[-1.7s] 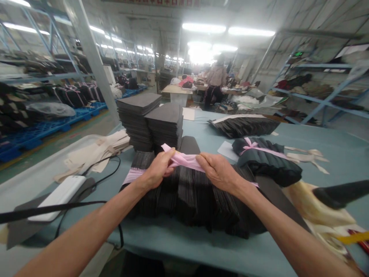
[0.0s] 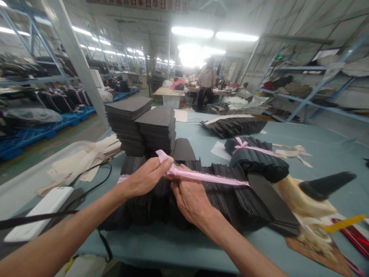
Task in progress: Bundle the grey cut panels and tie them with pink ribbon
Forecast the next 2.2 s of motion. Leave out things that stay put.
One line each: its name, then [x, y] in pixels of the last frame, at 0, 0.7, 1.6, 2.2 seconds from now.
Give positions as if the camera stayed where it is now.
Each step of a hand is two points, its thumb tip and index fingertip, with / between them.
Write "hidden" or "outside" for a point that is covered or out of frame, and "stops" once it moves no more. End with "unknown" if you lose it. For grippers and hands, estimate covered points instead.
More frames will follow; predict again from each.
pink ribbon: [175, 172] [173, 173] [179, 173] [178, 180]
left hand: [176, 160]/[174, 176] [171, 171]/[171, 183] [172, 159]/[168, 176] [174, 172]/[163, 186]
right hand: [174, 184]/[172, 172] [168, 152]/[173, 168] [188, 152]/[190, 166] [187, 162]/[196, 175]

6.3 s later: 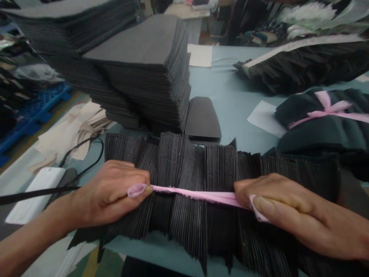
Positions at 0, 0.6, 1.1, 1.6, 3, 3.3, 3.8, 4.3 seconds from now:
pink ribbon: [187, 193] [179, 208] [168, 217] [181, 211] [192, 217] [194, 215] [193, 212] [189, 216]
left hand: [139, 186]/[131, 202] [152, 189]/[125, 201] [150, 189]/[125, 203] [151, 186]/[127, 201] [156, 187]/[138, 204] [151, 184]/[129, 205] [152, 180]/[133, 201] [143, 179]/[124, 206]

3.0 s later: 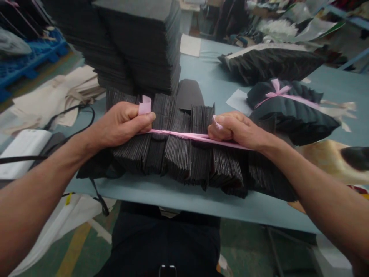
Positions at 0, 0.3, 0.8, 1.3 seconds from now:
pink ribbon: [180, 135] [181, 129] [181, 127] [178, 123]
left hand: [154, 117]/[138, 134] [150, 112]/[132, 129] [151, 109]/[135, 128] [145, 104]/[130, 125]
right hand: [213, 117]/[233, 135] [220, 110]/[238, 132] [222, 109]/[241, 134] [224, 99]/[243, 125]

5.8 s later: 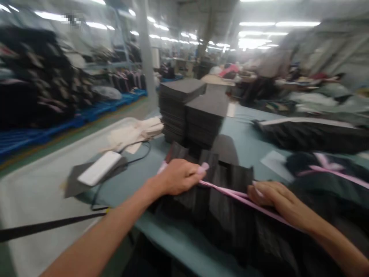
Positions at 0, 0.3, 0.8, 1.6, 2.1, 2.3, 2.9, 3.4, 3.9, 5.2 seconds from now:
pink ribbon: [219, 189] [229, 189] [228, 187] [229, 188] [226, 186] [223, 185] [217, 184] [216, 184] [219, 184] [218, 187]
left hand: [205, 177]/[191, 185] [206, 174]/[191, 180] [204, 174]/[188, 181] [211, 185]/[196, 192] [213, 175]/[195, 181] [212, 176]/[195, 182] [212, 175]/[195, 182] [209, 176]/[193, 184] [213, 185]/[199, 196] [236, 213]/[228, 225]
right hand: [258, 183]/[273, 207] [261, 182]/[274, 203] [262, 182]/[277, 203] [260, 182]/[271, 202] [249, 169]/[264, 184] [245, 167]/[262, 180] [224, 189]/[230, 182] [224, 191]/[239, 192] [227, 185]/[233, 188] [220, 190]/[233, 193]

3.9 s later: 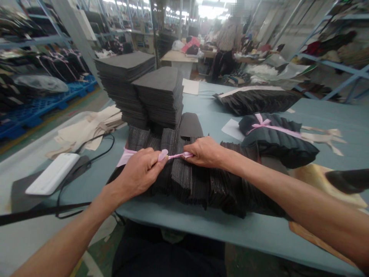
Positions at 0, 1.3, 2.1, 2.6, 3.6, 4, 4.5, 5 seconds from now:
pink ribbon: [176, 156] [173, 159] [174, 157] [173, 154] [171, 148] [171, 158] stops
left hand: [166, 158]/[156, 171] [185, 174]/[181, 186] [194, 169]/[196, 172] [186, 158]/[181, 176] [170, 135]/[170, 149] [107, 144]/[113, 148] [120, 154]/[132, 150] [135, 143]/[137, 140]
right hand: [185, 155]/[191, 157] [178, 161]/[189, 160] [178, 157]/[180, 156] [173, 162]/[180, 161] [173, 157]/[176, 164] [172, 151]/[178, 162] [171, 155]/[177, 163] [171, 152]/[177, 161]

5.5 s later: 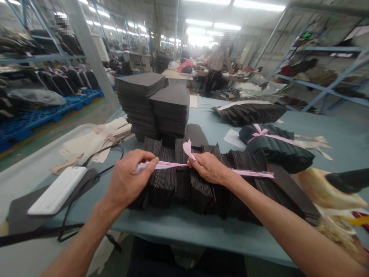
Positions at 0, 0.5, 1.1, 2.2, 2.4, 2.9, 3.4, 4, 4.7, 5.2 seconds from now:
pink ribbon: [187, 165] [187, 165] [188, 163] [193, 155] [194, 154] [194, 156] [194, 155] [195, 159] [197, 156] [199, 156]
left hand: [159, 160]/[153, 160] [175, 191]/[179, 175] [180, 176]/[180, 166] [196, 163]/[195, 162] [196, 163]/[195, 158] [194, 166]/[195, 163] [193, 163]/[192, 167] [192, 164]/[192, 164] [193, 158]/[188, 164] [195, 156]/[192, 158]
right hand: [191, 160]/[193, 168] [191, 161]/[193, 168] [190, 157]/[191, 166] [192, 157]/[194, 166] [192, 157]/[194, 166] [191, 155]/[191, 165] [188, 155]/[197, 165] [191, 153]/[194, 164] [194, 150]/[200, 159] [195, 150]/[204, 157]

